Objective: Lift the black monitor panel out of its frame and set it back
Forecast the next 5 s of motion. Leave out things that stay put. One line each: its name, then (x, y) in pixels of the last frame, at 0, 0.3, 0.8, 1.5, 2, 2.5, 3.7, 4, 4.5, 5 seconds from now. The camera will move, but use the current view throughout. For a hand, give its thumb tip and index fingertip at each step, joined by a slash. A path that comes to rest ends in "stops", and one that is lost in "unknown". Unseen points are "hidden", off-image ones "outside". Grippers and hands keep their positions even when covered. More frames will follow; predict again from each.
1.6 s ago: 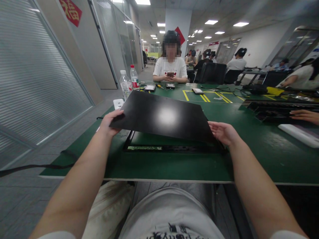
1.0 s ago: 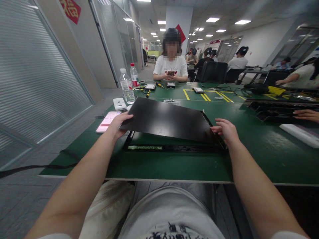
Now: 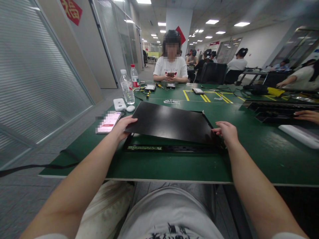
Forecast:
right hand: (216, 125)/(216, 124) (215, 125)/(215, 124) (215, 126)/(214, 125) (215, 127)/(213, 126) (214, 128)/(213, 126) (217, 122)/(212, 124) (214, 129)/(210, 127) stops

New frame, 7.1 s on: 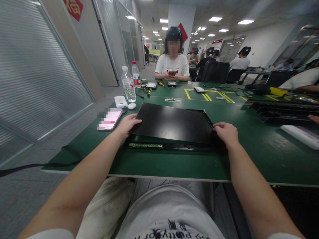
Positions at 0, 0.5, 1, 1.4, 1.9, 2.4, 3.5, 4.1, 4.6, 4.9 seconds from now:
left hand: (142, 122)/(142, 116) (142, 122)/(143, 116) (142, 120)/(141, 115) (142, 120)/(141, 117) (143, 126)/(139, 124) (143, 127)/(140, 125) (143, 131)/(142, 119) (139, 142)/(145, 127) stops

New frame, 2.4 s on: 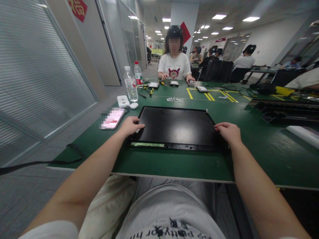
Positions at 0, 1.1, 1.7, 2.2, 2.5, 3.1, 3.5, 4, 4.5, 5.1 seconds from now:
left hand: (145, 126)/(142, 125) (145, 130)/(145, 118) (141, 141)/(147, 126) (141, 140)/(148, 127) (141, 140)/(147, 128) (139, 124)/(141, 122) (137, 126)/(142, 122) (136, 126)/(141, 121) (136, 124)/(140, 119) (136, 121)/(137, 116)

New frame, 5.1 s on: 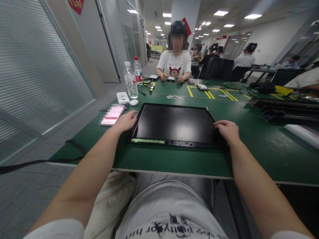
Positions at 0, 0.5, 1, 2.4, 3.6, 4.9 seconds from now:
left hand: (136, 118)/(137, 113) (138, 121)/(138, 113) (138, 121)/(137, 118) (138, 120)/(140, 120) (142, 115)/(137, 110) (145, 119)/(143, 112)

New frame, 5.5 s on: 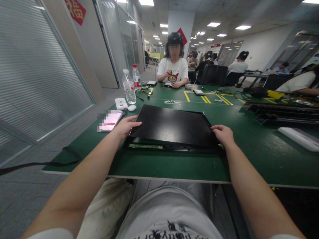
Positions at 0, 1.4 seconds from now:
left hand: (143, 125)/(142, 117) (144, 120)/(142, 107)

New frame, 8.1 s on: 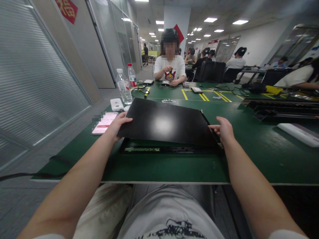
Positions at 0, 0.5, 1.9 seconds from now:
left hand: (133, 121)/(132, 115) (134, 122)/(132, 117) (138, 125)/(138, 119)

